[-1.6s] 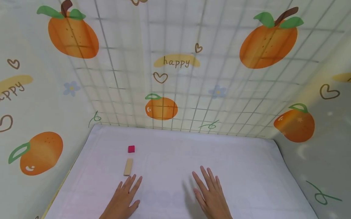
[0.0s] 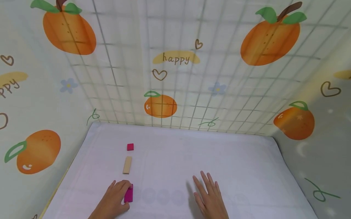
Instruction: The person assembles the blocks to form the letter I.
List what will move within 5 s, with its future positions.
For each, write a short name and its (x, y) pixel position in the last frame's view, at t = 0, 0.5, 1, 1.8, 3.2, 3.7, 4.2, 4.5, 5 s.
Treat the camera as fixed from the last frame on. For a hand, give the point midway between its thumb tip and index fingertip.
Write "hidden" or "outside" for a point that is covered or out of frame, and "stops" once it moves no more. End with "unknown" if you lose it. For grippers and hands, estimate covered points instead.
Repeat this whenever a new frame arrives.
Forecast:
magenta rectangular block: (129, 193) (144, 194) (161, 196) (177, 196) (182, 196) stops
left hand: (144, 191) (158, 191) (173, 195) (189, 195) (194, 193) (185, 185) (144, 167) (138, 166) (140, 167)
right hand: (204, 181) (201, 180) (200, 181) (196, 188) (193, 195) stops

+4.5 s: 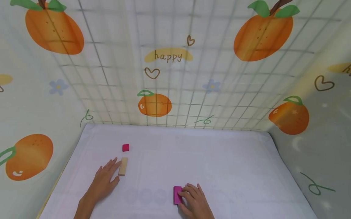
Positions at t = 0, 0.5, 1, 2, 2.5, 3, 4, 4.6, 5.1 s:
plain wooden rectangular block: (123, 166) (123, 166) (123, 166) (124, 166) (130, 166) (146, 166) (173, 171) (177, 174) (177, 174)
left hand: (134, 166) (135, 167) (136, 168) (137, 168) (143, 167) (158, 168) (183, 173) (187, 176) (187, 177)

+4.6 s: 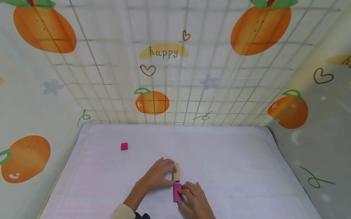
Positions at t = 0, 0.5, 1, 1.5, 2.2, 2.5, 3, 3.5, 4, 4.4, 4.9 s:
small red square block: (124, 146) (124, 146) (124, 146) (124, 146) (124, 146) (124, 146) (124, 146) (124, 146) (131, 145) (151, 149) (171, 153)
left hand: (186, 173) (187, 174) (186, 173) (187, 174) (171, 155) (148, 146) (138, 145) (138, 145) (145, 145) (164, 148) (183, 153)

